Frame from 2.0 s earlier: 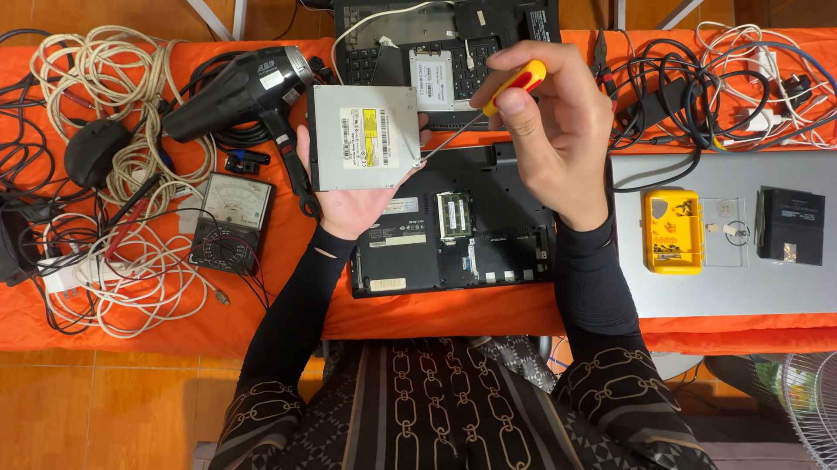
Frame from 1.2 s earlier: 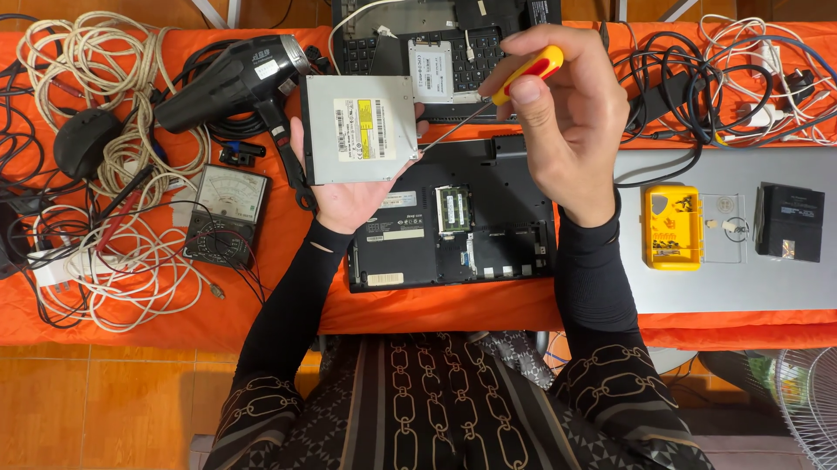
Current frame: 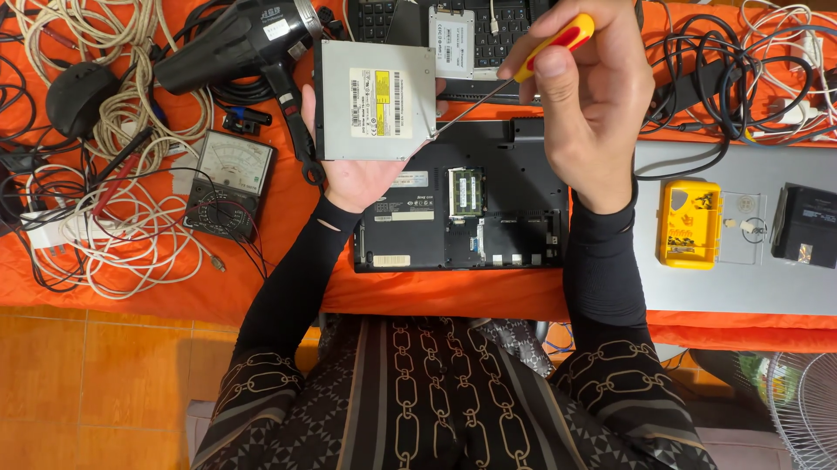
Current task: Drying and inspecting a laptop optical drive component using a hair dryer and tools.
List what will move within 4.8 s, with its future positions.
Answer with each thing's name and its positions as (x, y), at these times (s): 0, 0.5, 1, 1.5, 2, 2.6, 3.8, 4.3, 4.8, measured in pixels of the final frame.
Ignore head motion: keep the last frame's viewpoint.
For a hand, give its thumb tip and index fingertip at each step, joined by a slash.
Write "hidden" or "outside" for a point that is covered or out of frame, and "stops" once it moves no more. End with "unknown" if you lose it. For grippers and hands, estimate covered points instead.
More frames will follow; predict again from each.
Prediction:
yellow and red screwdriver: (522, 74) (509, 80) (486, 90) (478, 99) (478, 101) (483, 91) (478, 90) (481, 88) (475, 92)
left hand: (300, 89)/(399, 53) (308, 82)/(406, 52) (309, 85)/(396, 63) (313, 83)/(382, 56) (311, 84)/(382, 60) (315, 79)/(391, 54) (312, 80)/(388, 54) stops
right hand: (544, 51)/(549, 42) (528, 62)/(515, 21) (470, 95)/(484, 55) (473, 90)/(475, 72) (469, 101)/(466, 72) (470, 98)/(466, 57) (463, 100)/(458, 60) (470, 94)/(461, 46) (463, 97)/(454, 58)

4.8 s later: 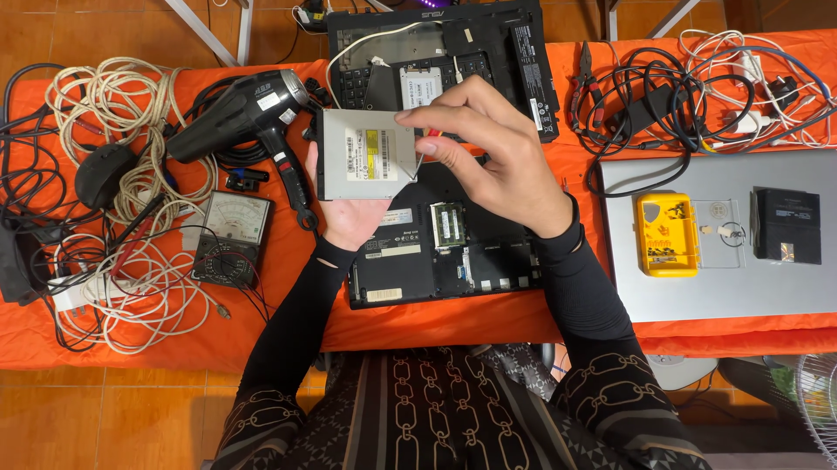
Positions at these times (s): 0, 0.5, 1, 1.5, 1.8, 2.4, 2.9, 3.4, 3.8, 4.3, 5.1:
right hand: (421, 147)/(408, 119) (416, 153)/(405, 120) (416, 153)/(405, 121) (414, 152)/(403, 117) (424, 140)/(411, 102) (423, 143)/(410, 111) (419, 148)/(406, 118) (419, 149)/(405, 115) (420, 147)/(405, 104) (419, 146)/(407, 111) (413, 152)/(402, 120)

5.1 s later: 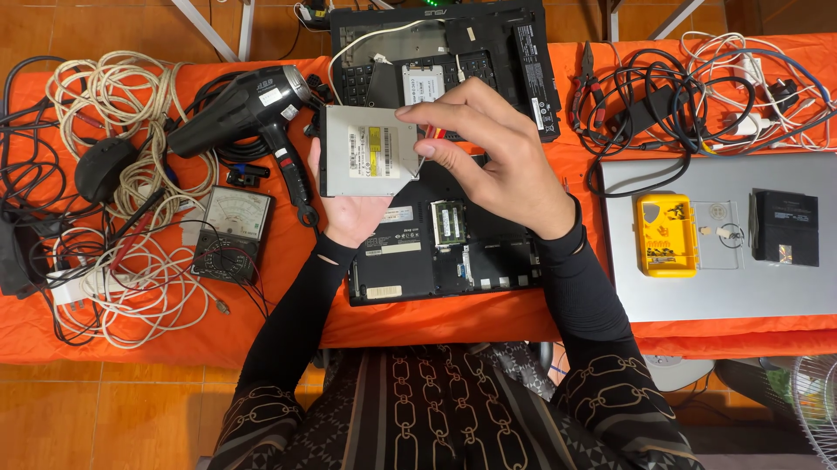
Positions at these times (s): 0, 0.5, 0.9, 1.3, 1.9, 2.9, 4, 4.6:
right hand: (419, 149)/(408, 117) (419, 150)/(406, 117) (419, 149)/(404, 113) (423, 144)/(403, 110) (425, 146)/(404, 108) (424, 142)/(408, 102) (426, 138)/(416, 95) (420, 145)/(408, 106)

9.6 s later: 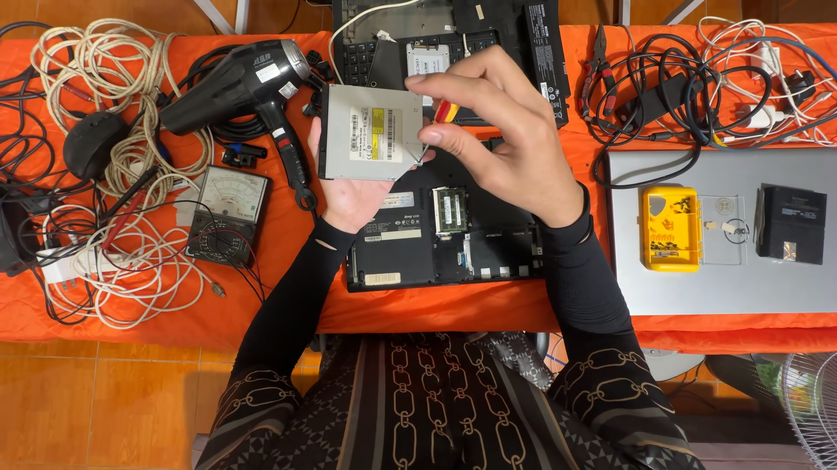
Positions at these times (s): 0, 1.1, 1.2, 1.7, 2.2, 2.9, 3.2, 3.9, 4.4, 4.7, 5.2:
right hand: (424, 131)/(422, 87) (430, 120)/(420, 78) (426, 127)/(417, 88) (426, 127)/(418, 80) (426, 127)/(420, 77) (433, 122)/(422, 75) (428, 128)/(418, 88) (436, 119)/(425, 74) (430, 127)/(420, 84) (431, 123)/(426, 67) (436, 123)/(424, 77)

